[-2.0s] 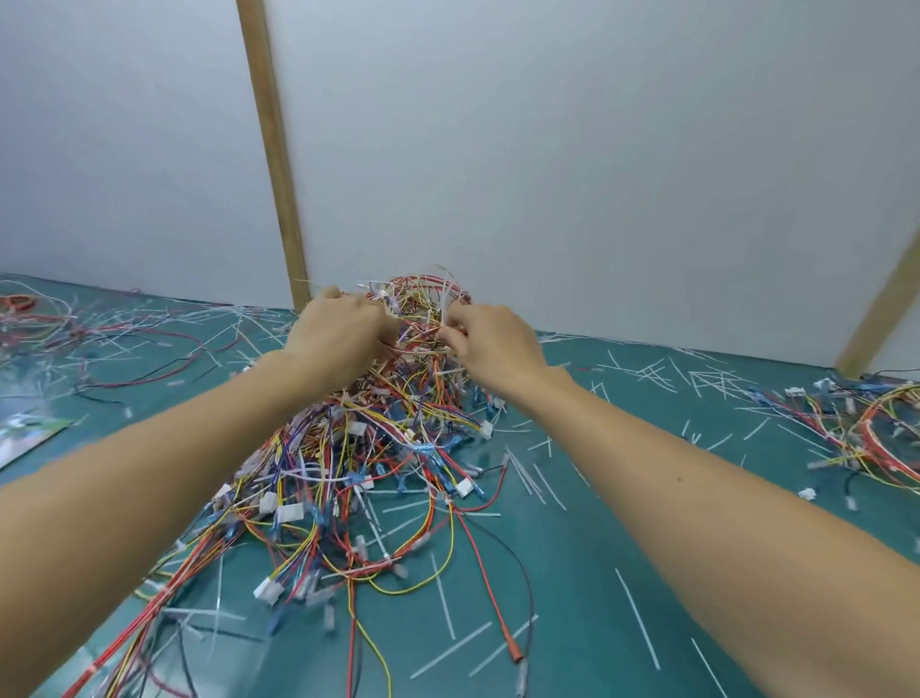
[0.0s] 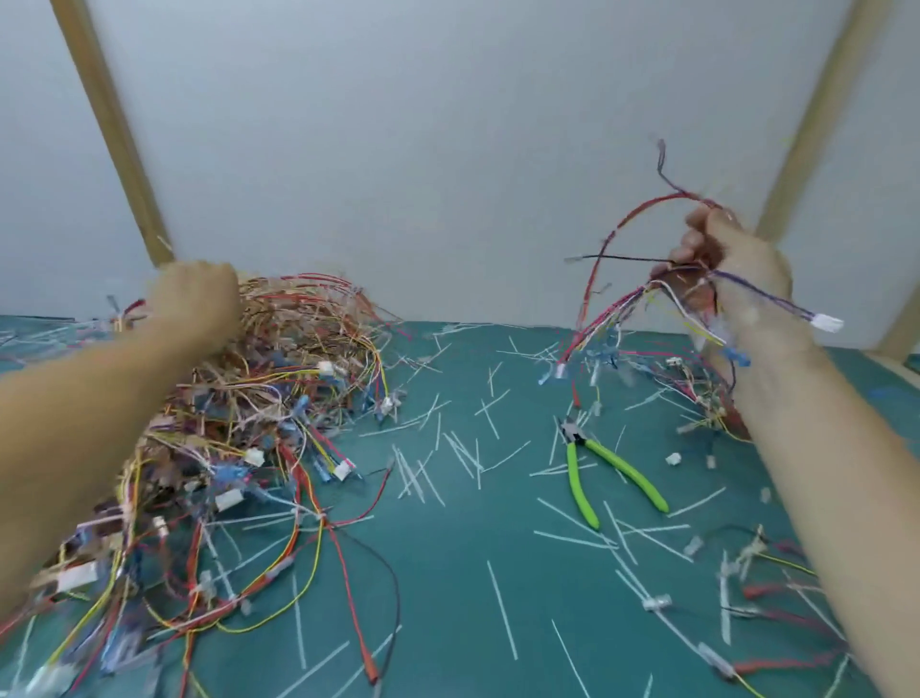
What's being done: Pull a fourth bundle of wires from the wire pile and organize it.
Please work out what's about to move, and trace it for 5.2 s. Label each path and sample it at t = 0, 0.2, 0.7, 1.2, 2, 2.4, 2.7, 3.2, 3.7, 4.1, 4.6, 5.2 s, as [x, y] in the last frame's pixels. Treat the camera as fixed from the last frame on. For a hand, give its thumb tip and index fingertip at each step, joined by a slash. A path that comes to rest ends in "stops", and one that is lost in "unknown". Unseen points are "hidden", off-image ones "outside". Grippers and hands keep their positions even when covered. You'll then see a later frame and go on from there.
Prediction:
multicolored wire bundle: [661, 273] [639, 285] [623, 292] [572, 427] [512, 432] [517, 442] [517, 420] [517, 423] [521, 428] [517, 446] [507, 425] [525, 419]
left hand: [210, 296]/[210, 295] [268, 297]/[258, 277] [486, 341]/[521, 378] [448, 409]/[453, 397] [463, 425]/[474, 422] [452, 420]/[460, 417] [442, 414]/[436, 406] [450, 443]/[451, 442] [448, 429]/[444, 403] [500, 459]/[507, 438] [442, 409]/[440, 451] [503, 444]/[500, 454]
right hand: [689, 212]/[681, 214] [662, 216]/[641, 225] [676, 246]/[660, 245] [615, 387]/[601, 390] [521, 442]/[517, 428] [528, 458]/[527, 452] [537, 434]/[531, 437] [545, 432]/[547, 457] [546, 427]/[547, 445] [524, 445]/[523, 458] [555, 420]/[542, 449] [537, 420]/[552, 439]

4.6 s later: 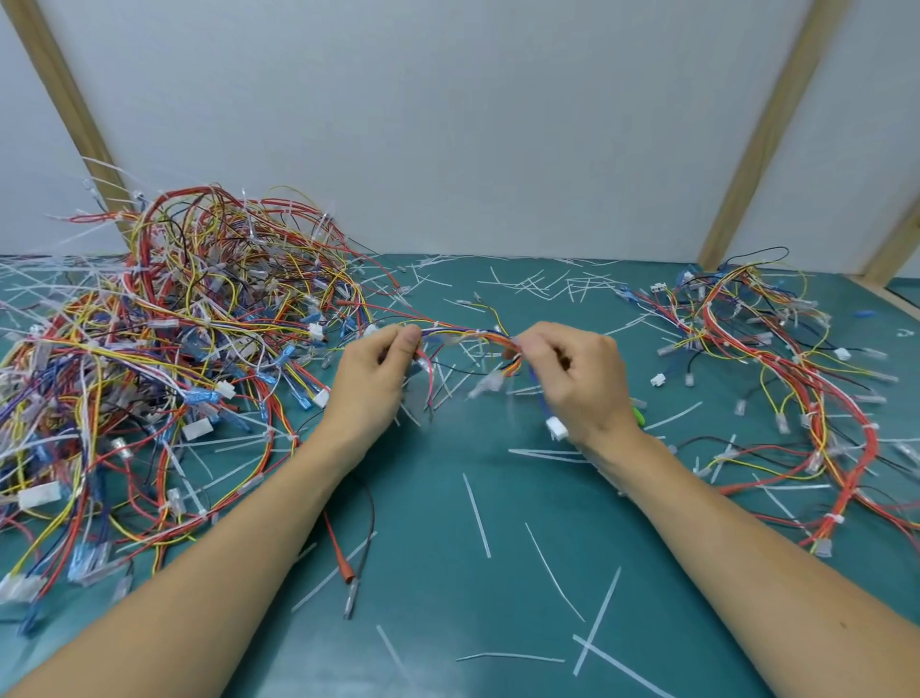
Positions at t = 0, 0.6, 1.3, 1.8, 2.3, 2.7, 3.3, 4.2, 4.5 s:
multicolored wire bundle: [482, 341] [500, 333] [447, 348] [444, 351] [438, 363] [446, 370] [483, 325] [465, 333] [451, 333]
left hand: [414, 328]/[413, 371] [477, 358]/[474, 370] [441, 321]/[444, 377] [444, 340]/[451, 368] [384, 294]/[398, 323] [426, 328]/[429, 300] [477, 345]/[481, 356] [394, 298]/[406, 300] [376, 296]/[386, 304]
right hand: [529, 331]/[518, 365] [513, 337]/[528, 355] [458, 378]/[448, 362] [457, 379]/[464, 381] [475, 384]/[481, 393] [461, 392]/[475, 401] [483, 344]/[487, 352] [502, 360]/[506, 352] [475, 344]/[506, 358]

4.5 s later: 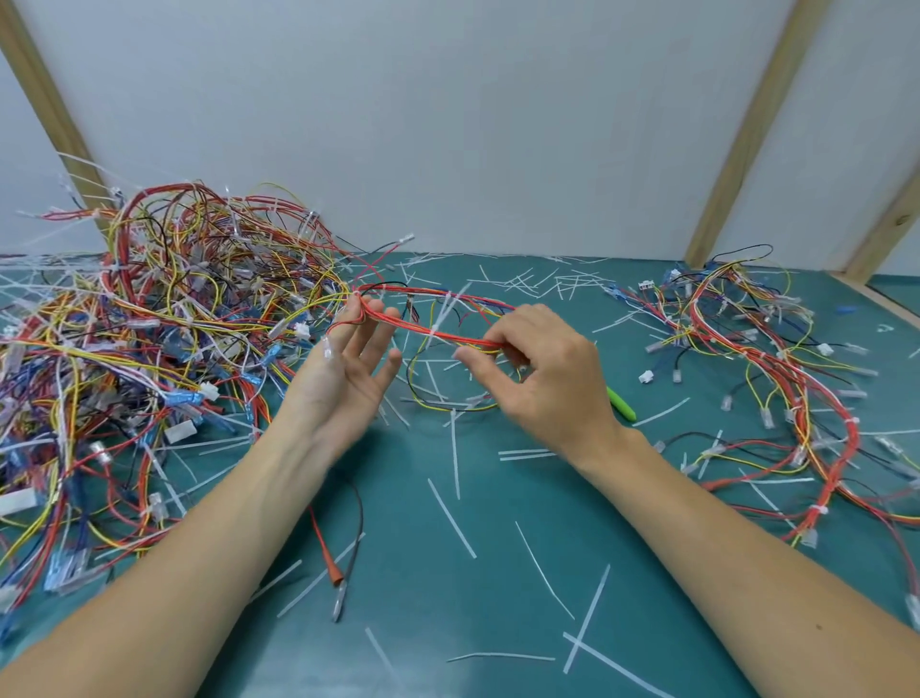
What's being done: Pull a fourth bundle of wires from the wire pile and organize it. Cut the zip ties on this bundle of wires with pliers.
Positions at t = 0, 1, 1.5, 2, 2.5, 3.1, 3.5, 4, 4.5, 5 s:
multicolored wire bundle: [438, 331] [468, 318] [454, 339] [432, 344] [422, 330] [415, 320] [417, 319] [428, 331] [456, 359] [490, 293]
green-handled cutting pliers: [617, 402] [617, 402] [617, 402] [617, 402] [617, 402] [617, 402] [564, 351] [606, 293] [475, 328] [556, 278]
left hand: [363, 294]/[373, 302] [454, 344]/[482, 380] [461, 333]/[465, 359] [413, 332]/[429, 352] [354, 309]/[373, 325] [334, 305]/[357, 315] [341, 313]/[359, 312] [374, 309]/[383, 322] [494, 413]/[505, 416] [425, 359]/[441, 381]
right hand: [463, 342]/[495, 356] [504, 334]/[512, 352] [471, 357]/[481, 371] [454, 360]/[495, 377] [474, 366]/[479, 361] [573, 328]/[581, 340] [589, 341]/[606, 344] [632, 250]/[590, 312] [445, 344]/[465, 357] [546, 282]/[546, 278]

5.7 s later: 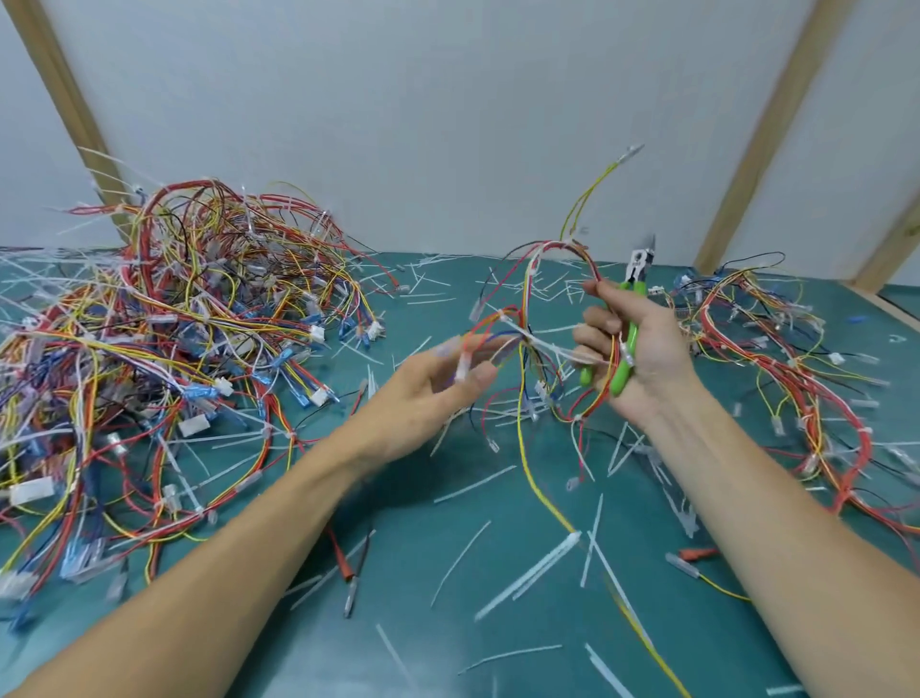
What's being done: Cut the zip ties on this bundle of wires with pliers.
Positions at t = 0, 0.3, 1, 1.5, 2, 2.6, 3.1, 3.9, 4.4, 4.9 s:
multicolored wire bundle: [532, 309] [518, 312] [513, 324] [487, 308] [500, 328] [507, 375] [509, 381] [474, 396] [485, 406] [505, 405]
green-handled cutting pliers: [627, 309] [622, 316] [678, 302] [544, 313] [536, 322] [522, 332] [524, 331] [507, 361] [533, 357] [508, 331]
left hand: [498, 377]/[514, 350] [466, 348]/[477, 370] [425, 357]/[414, 334] [458, 370]/[433, 325] [448, 350]/[462, 352] [446, 340]/[455, 345] [469, 352]/[485, 362] [441, 329]/[441, 333] [424, 316]/[435, 347] [421, 315]/[429, 337]
right hand: [592, 289]/[591, 291] [586, 301]/[584, 304] [642, 305]/[640, 306] [519, 313]/[531, 309] [504, 332]/[515, 336] [486, 348]/[502, 361] [484, 342]/[497, 358] [463, 350]/[452, 350] [498, 324]/[502, 342] [494, 325]/[487, 336]

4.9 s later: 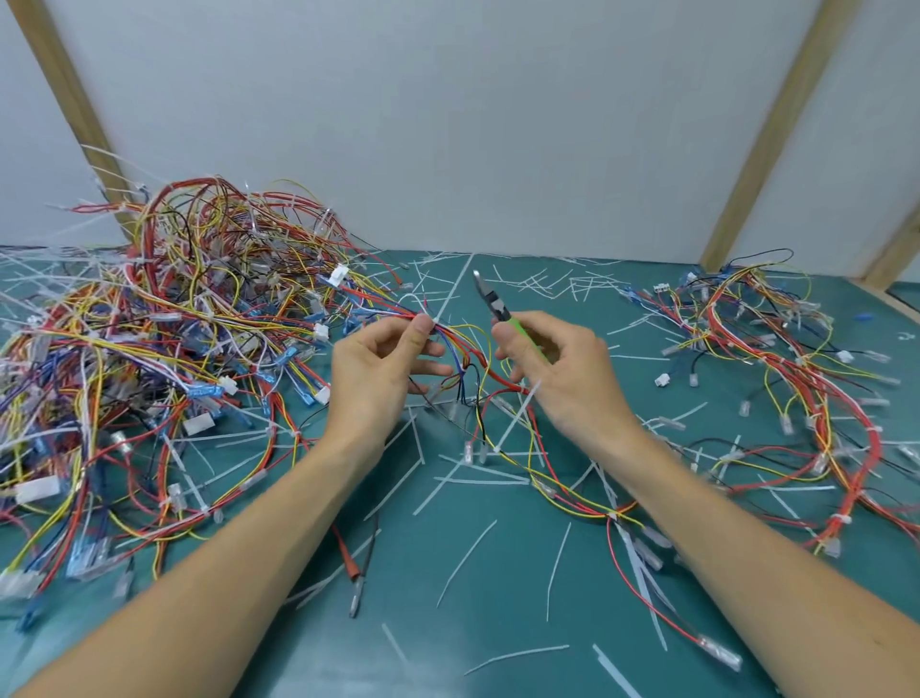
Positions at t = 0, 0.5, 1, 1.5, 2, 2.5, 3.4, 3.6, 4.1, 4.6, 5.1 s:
green-handled cutting pliers: [515, 328] [519, 358] [509, 354] [517, 355] [515, 354] [498, 354] [500, 357] [500, 358] [503, 358] [503, 358] [552, 326]
left hand: [426, 312]/[434, 335] [435, 320]/[442, 348] [434, 323]/[436, 347] [444, 329]/[446, 349] [430, 325]/[435, 344] [436, 332]/[438, 346] [444, 343]/[444, 357] [444, 344]/[443, 356] [447, 346]/[444, 359] [447, 345]/[446, 358] [453, 337]/[452, 353]
right hand: [500, 323]/[492, 334] [518, 337]/[509, 363] [507, 356]/[507, 361] [502, 356]/[504, 352] [500, 357]/[505, 350] [496, 355]/[496, 366] [502, 355]/[511, 372] [504, 354]/[511, 372] [505, 354]/[513, 373] [503, 353]/[512, 371] [549, 290]/[539, 332]

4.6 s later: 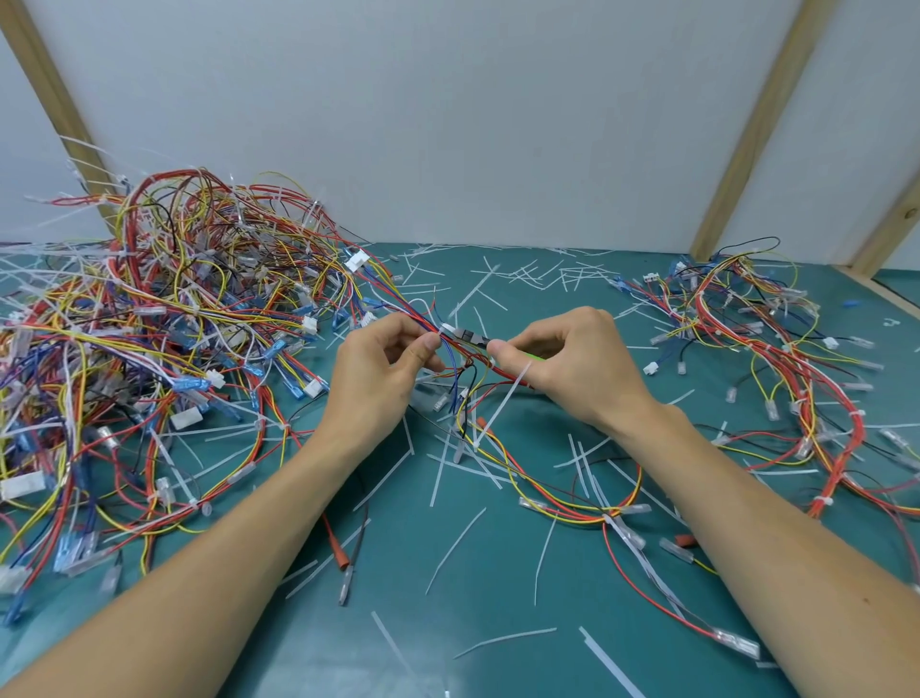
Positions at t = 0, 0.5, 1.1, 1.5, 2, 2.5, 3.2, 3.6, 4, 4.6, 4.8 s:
multicolored wire bundle: [496, 403] [511, 395] [505, 385] [500, 382] [500, 382] [504, 386] [519, 401] [487, 402] stops
green-handled cutting pliers: [492, 348] [540, 315] [532, 319] [529, 315] [522, 332] [527, 326] [529, 312] [508, 322] [512, 347] [508, 353] [504, 358]
left hand: [436, 335]/[434, 349] [441, 327]/[441, 344] [438, 334]/[450, 327] [422, 338]/[429, 322] [429, 338]/[436, 317] [435, 337]/[428, 359] [475, 360]/[487, 364] [458, 339]/[464, 355] [440, 337]/[443, 348] [445, 346]/[441, 350] [445, 349]/[442, 353]
right hand: [491, 343]/[501, 361] [536, 279]/[527, 321] [495, 343]/[514, 343] [494, 354]/[510, 338] [494, 349]/[500, 346] [510, 343]/[512, 348] [504, 335]/[506, 340] [484, 340]/[484, 340] [486, 354]/[512, 355] [481, 357]/[505, 355] [480, 360]/[499, 364]

